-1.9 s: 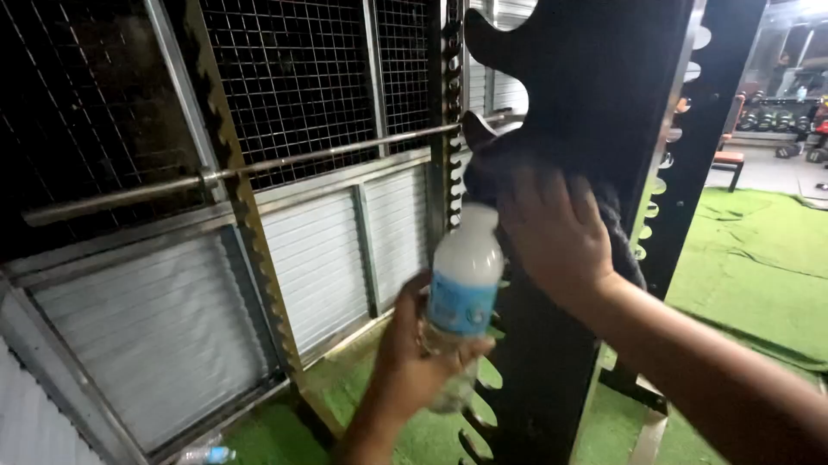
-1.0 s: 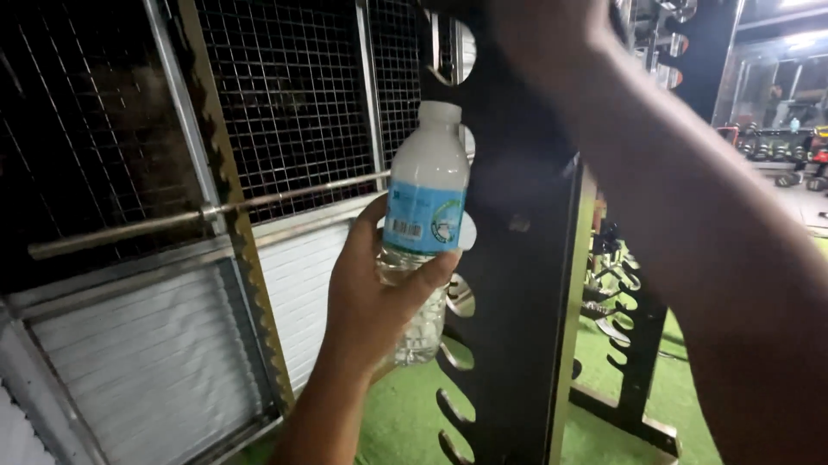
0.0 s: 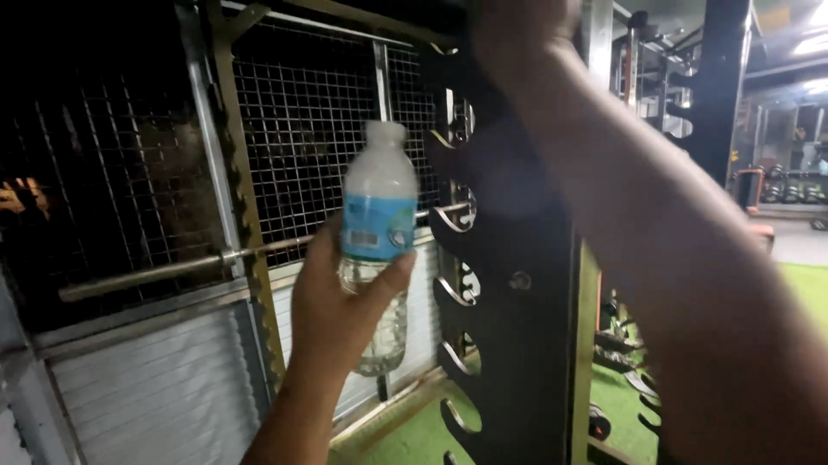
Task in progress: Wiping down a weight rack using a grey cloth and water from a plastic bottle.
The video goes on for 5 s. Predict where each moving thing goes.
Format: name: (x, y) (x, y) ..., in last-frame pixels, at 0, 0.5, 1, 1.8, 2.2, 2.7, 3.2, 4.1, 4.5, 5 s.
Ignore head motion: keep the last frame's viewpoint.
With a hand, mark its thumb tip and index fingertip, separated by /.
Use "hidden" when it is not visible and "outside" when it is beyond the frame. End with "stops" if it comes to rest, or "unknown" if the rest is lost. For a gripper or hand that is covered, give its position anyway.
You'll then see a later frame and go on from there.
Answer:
clear plastic water bottle with blue label: (378, 245) (365, 253) (352, 272) (317, 288) (276, 346) (276, 401) outside outside outside outside
dark grey cloth: (472, 15) (443, 30) (410, 31) (416, 228) (365, 144) (428, 291) (422, 394) outside outside outside
left hand: (408, 262)/(359, 213) (395, 267)/(344, 222) (380, 283)/(335, 238) (349, 303)/(297, 252) (310, 365)/(259, 306) (308, 420)/(252, 359) outside/(182, 452) outside outside outside
right hand: (470, 30)/(482, 27) (468, 51)/(468, 39) (428, 82)/(402, 50) (402, 249)/(384, 236) (387, 186)/(363, 160) (359, 303)/(355, 290) (397, 429)/(371, 397) outside outside outside

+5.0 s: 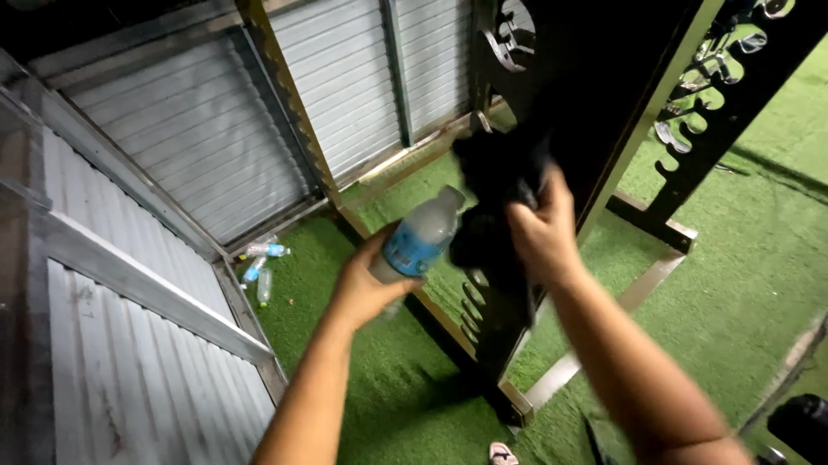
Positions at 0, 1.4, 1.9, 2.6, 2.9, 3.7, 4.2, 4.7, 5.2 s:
clear plastic water bottle with blue label: (410, 252) (374, 334) (366, 371) (348, 407) (346, 435) (363, 451) (389, 418) (405, 406) (404, 405)
dark grey cloth: (495, 207) (497, 268) (444, 269) (443, 315) (442, 333) (444, 372) (445, 359) (455, 332) (440, 314)
left hand: (421, 283)/(400, 223) (393, 354)/(361, 304) (389, 388)/(355, 346) (374, 423)/(334, 382) (371, 448)/(331, 409) (384, 464)/(348, 435) (407, 431)/(378, 400) (421, 417)/(393, 391) (420, 419)/(393, 391)
right hand: (514, 204)/(522, 158) (462, 273)/(459, 256) (412, 300)/(390, 272) (428, 357)/(419, 337) (420, 351)/(424, 335) (423, 383)/(427, 378) (430, 368)/(425, 354) (436, 343)/(439, 333) (434, 328)/(433, 315)

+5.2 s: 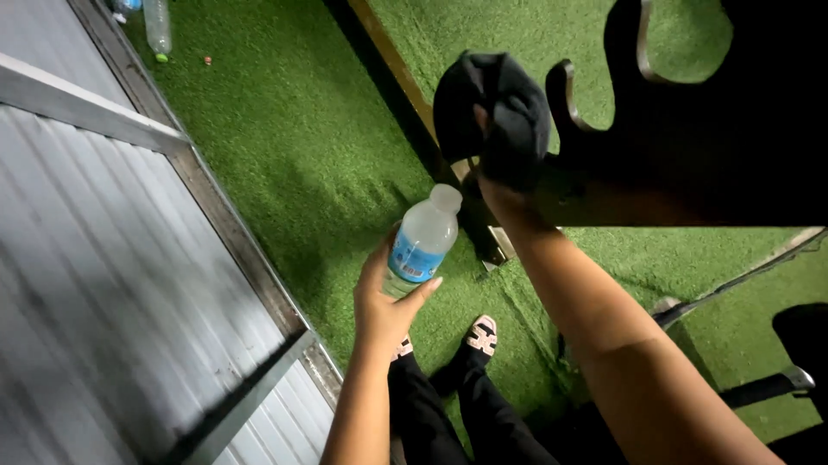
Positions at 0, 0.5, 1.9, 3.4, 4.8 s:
clear plastic water bottle with blue label: (415, 256) (447, 248) (449, 232) (459, 247) (553, 328)
dark grey cloth: (495, 116) (523, 146) (514, 144) (548, 217) (625, 228)
left hand: (439, 281)/(402, 230) (466, 275)/(430, 216) (466, 251)/(435, 203) (471, 265)/(446, 224) (565, 359)/(547, 290)
right hand: (477, 139)/(481, 116) (508, 156)/(511, 125) (515, 180)/(507, 155) (524, 217)/(509, 200) (612, 238)/(628, 217)

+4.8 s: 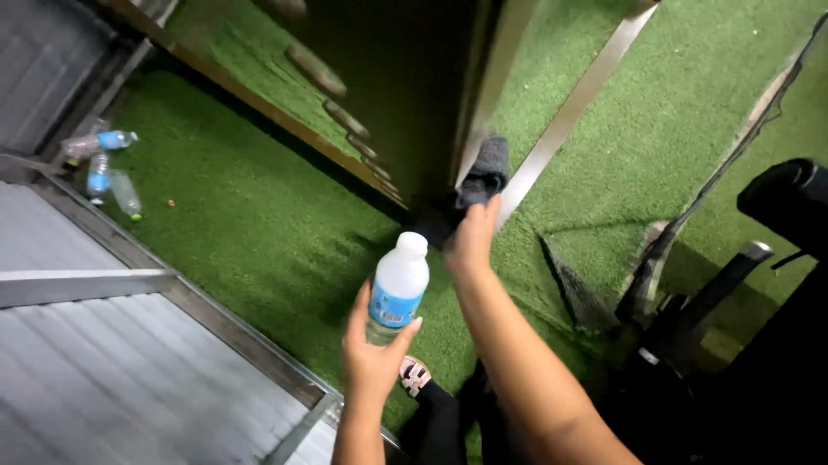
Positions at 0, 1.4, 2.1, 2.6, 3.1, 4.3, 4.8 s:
clear plastic water bottle with blue label: (393, 304) (345, 350) outside outside outside hidden hidden
dark grey cloth: (476, 187) (455, 203) outside outside outside hidden hidden
left hand: (417, 322)/(373, 278) (396, 406)/(302, 293) outside outside outside unknown
right hand: (466, 202)/(477, 177) (508, 142)/(429, 122) outside outside outside unknown

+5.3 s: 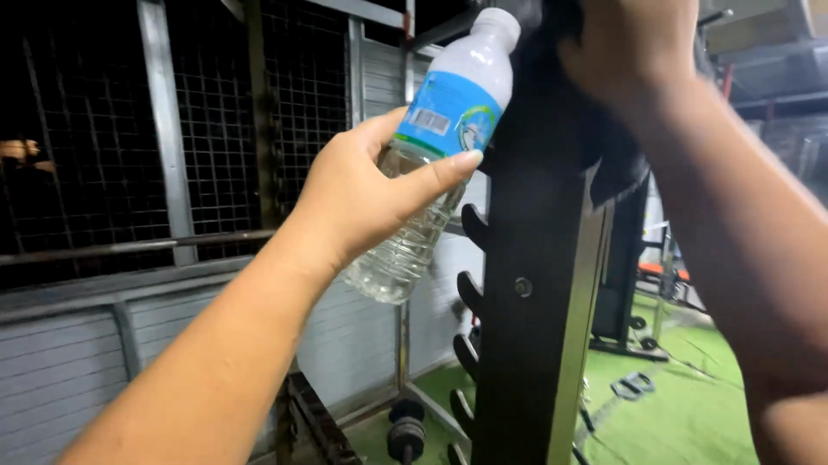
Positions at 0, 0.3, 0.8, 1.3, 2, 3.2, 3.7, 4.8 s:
clear plastic water bottle with blue label: (433, 155) (425, 145) (365, 125) (338, 191) (329, 251) (348, 279) (388, 381) outside
dark grey cloth: (582, 90) (574, 84) (560, 45) (511, 278) (442, 307) (591, 69) (546, 271) (591, 341)
left hand: (472, 167)/(451, 134) (463, 155)/(436, 116) (398, 161)/(354, 66) (370, 237)/(336, 137) (330, 298)/(354, 217) (385, 295)/(350, 234) (416, 392)/(382, 344) outside
right hand: (577, 45)/(581, 8) (587, 68)/(582, 26) (567, 10)/outside (504, 267)/(502, 238) (435, 255)/(419, 249) (512, 54)/(505, 56) (515, 267)/(503, 250) (560, 378)/(542, 363)

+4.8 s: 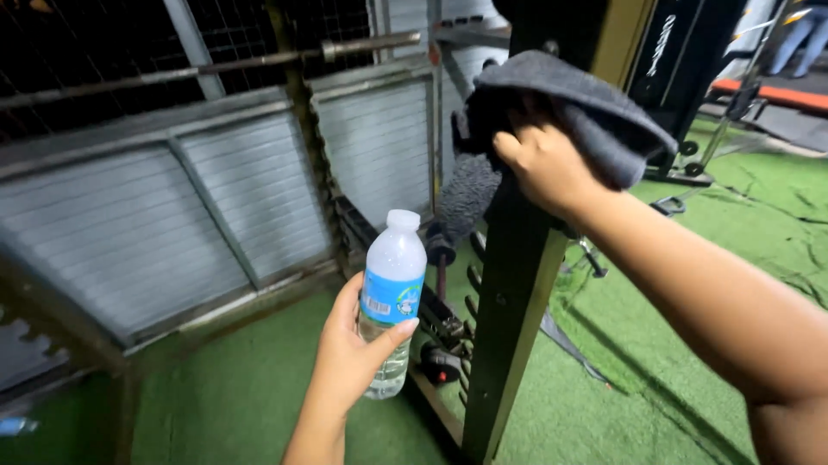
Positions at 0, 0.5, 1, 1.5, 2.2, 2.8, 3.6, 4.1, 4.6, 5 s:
clear plastic water bottle with blue label: (389, 305) (390, 340) (402, 360) (349, 400) outside outside outside outside outside outside
dark grey cloth: (556, 123) (484, 327) (470, 308) (426, 396) (429, 378) (418, 358) (408, 445) outside outside outside
left hand: (410, 325)/(376, 272) (410, 361)/(372, 312) (426, 380)/(382, 335) (378, 417)/(328, 378) outside/(269, 444) outside/(258, 463) outside outside outside outside
right hand: (517, 162)/(500, 146) (463, 337)/(449, 324) (447, 312)/(434, 292) (432, 366)/(422, 341) (416, 403)/(407, 374) (405, 385)/(402, 363) (398, 463)/(402, 447) outside outside outside/(388, 454)

